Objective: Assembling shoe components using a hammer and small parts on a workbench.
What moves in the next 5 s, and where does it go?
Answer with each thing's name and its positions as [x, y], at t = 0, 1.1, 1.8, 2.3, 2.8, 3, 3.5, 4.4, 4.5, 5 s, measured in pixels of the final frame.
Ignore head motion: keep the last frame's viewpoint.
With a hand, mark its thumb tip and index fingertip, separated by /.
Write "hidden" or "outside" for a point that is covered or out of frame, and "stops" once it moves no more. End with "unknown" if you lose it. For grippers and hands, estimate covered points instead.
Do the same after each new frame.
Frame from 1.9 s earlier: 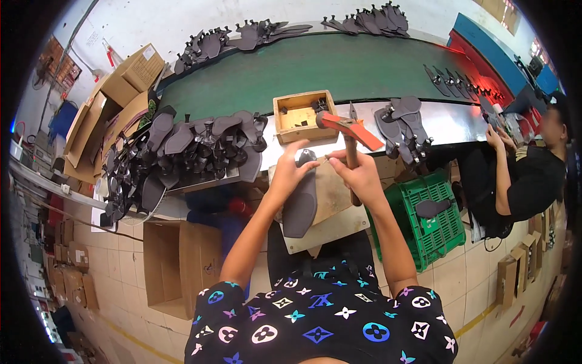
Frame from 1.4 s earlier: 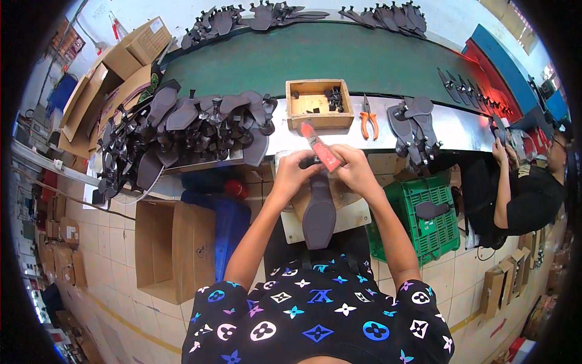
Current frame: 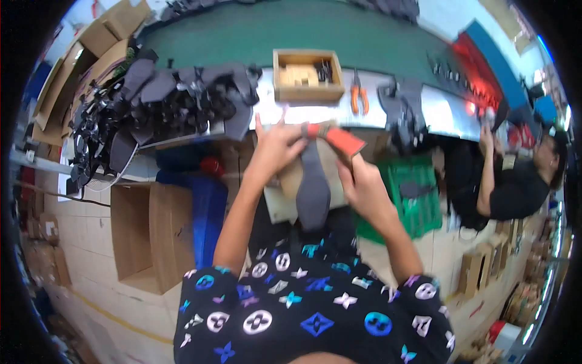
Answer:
red-headed hammer with wooden handle: [339, 148] [324, 161] [324, 161] [324, 161] [360, 212] [362, 212] [416, 137] [341, 104] [335, 107] [306, 131]
dark gray heeled shoe sole: [313, 185] [321, 229] [410, 94] [412, 99] stops
dark gray heeled shoe sole: hidden hidden hidden [352, 90] [349, 152] [344, 165] [344, 165] [303, 167] [307, 173] [314, 182]
small black heel tip: hidden hidden hidden hidden hidden hidden [360, 130] [320, 122] [316, 124] hidden
left hand: [305, 146]/[306, 129] [325, 190]/[329, 200] [165, 81]/[145, 70] [268, 117]/[262, 126] [308, 119]/[301, 93] [313, 76]/[308, 70] [338, 134]/[354, 128] [313, 127]/[308, 116] [313, 133]/[308, 124] [309, 145]/[303, 133]
right hand: [338, 166]/[340, 153] [355, 193]/[327, 174] [419, 98]/[425, 98] [318, 152]/[346, 116] [354, 222]/[360, 229] [349, 221]/[354, 226] [382, 156]/[374, 140] [325, 129]/[325, 123] [322, 128]/[322, 121] [324, 140]/[319, 130]

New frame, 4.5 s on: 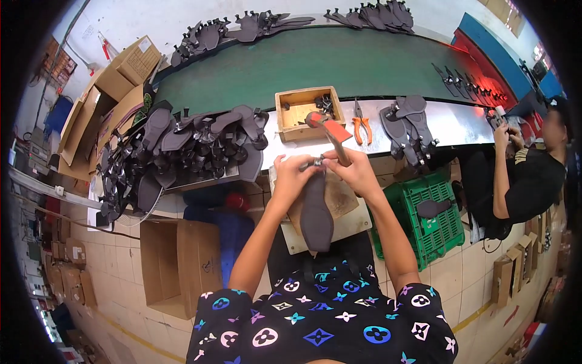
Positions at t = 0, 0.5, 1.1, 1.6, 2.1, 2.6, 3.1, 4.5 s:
red-headed hammer with wooden handle: [336, 141] [310, 169] [337, 179] [389, 183] [337, 194] [350, 173] [321, 198] [321, 198]
dark gray heeled shoe sole: [316, 207] [324, 216] [326, 216] [326, 218] [331, 221] [324, 218] [334, 307] [403, 103]
small black heel tip: [320, 160] hidden hidden [311, 178] [311, 184] [311, 190] [342, 270] hidden
left hand: [319, 168]/[314, 160] [317, 180]/[311, 169] [318, 182]/[320, 170] [318, 196]/[289, 146] [323, 201]/[295, 149] [311, 195]/[312, 188] [337, 282]/[345, 291] [339, 152]/[327, 101]
right hand: [326, 163]/[326, 157] [328, 175]/[323, 166] [345, 204]/[347, 183] [376, 214]/[378, 191] [345, 214]/[342, 197] [353, 195]/[354, 175] [351, 279]/[336, 263] [424, 80]/[425, 79]

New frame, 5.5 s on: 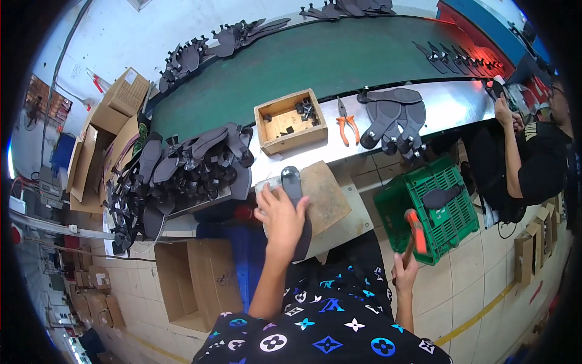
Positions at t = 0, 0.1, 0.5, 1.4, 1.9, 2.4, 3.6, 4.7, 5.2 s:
red-headed hammer with wooden handle: [414, 239] [418, 253] [398, 215] [365, 173] [315, 148] [292, 176] [392, 187] [305, 229] [305, 229]
dark gray heeled shoe sole: [296, 214] [297, 214] [295, 223] [295, 223] [299, 216] [307, 225] [307, 221] [324, 324] [144, 151]
small black heel tip: hidden hidden hidden [308, 217] [298, 171] hidden [291, 180] [324, 290] hidden
left hand: [297, 199]/[277, 186] [287, 177]/[276, 169] [290, 116]/[286, 112] [301, 218]/[278, 176] [294, 176]/[289, 168] [290, 185]/[286, 176] [298, 196]/[274, 161] [313, 302]/[326, 321] [126, 183]/[125, 187]
right hand: [396, 253]/[398, 260] [398, 256]/[403, 265] [380, 223]/[377, 219] [319, 219]/[316, 207] [306, 178]/[305, 170] [308, 181]/[300, 170] [343, 213]/[341, 196] [325, 297]/[326, 281] [375, 212]/[373, 207]

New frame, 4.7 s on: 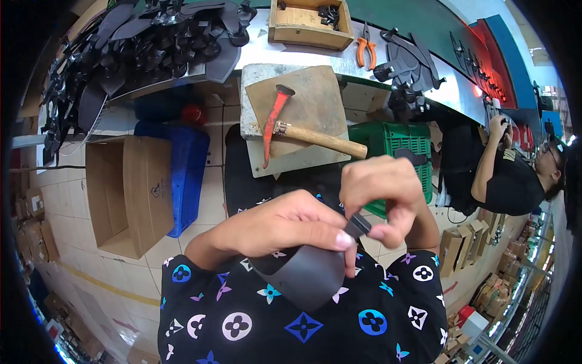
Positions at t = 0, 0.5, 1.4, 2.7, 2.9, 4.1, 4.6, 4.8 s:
red-headed hammer with wooden handle: [300, 133] [300, 133] [300, 133] [394, 169] [399, 174] [451, 126] [307, 46] [286, 48]
dark gray heeled shoe sole: [311, 266] outside [417, 50] stops
small black heel tip: hidden hidden hidden hidden hidden [370, 139] [291, 70] [276, 68]
left hand: [350, 240]/[350, 266] [80, 25]/[73, 40] [206, 37]/outside [316, 15]/[315, 14] [319, 16]/[316, 4] [353, 137]/[329, 131] [277, 78]/[263, 58] [271, 76]/[267, 65]
right hand: [365, 234]/[354, 211] [384, 147]/[381, 141] [426, 26]/[420, 31] [377, 178]/[374, 182] [380, 181]/[376, 181] [388, 163]/[383, 133] [301, 78]/[301, 68] [288, 72]/[289, 64]

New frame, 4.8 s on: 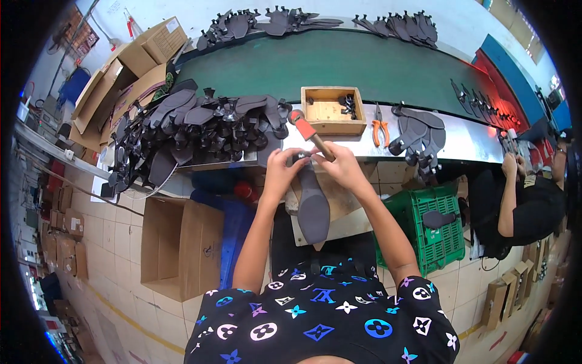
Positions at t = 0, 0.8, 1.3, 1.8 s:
red-headed hammer with wooden handle: [314, 137] [296, 161] [330, 173] [380, 142]
dark gray heeled shoe sole: [312, 200] [315, 214] stops
small black heel tip: [307, 155] hidden hidden [306, 167]
left hand: [305, 161]/[301, 152] [309, 173]/[305, 161] [309, 176]/[311, 167] [312, 186]/[288, 143]
right hand: [316, 158]/[317, 151] [318, 174]/[316, 163] [339, 200]/[340, 178] [359, 202]/[364, 179]

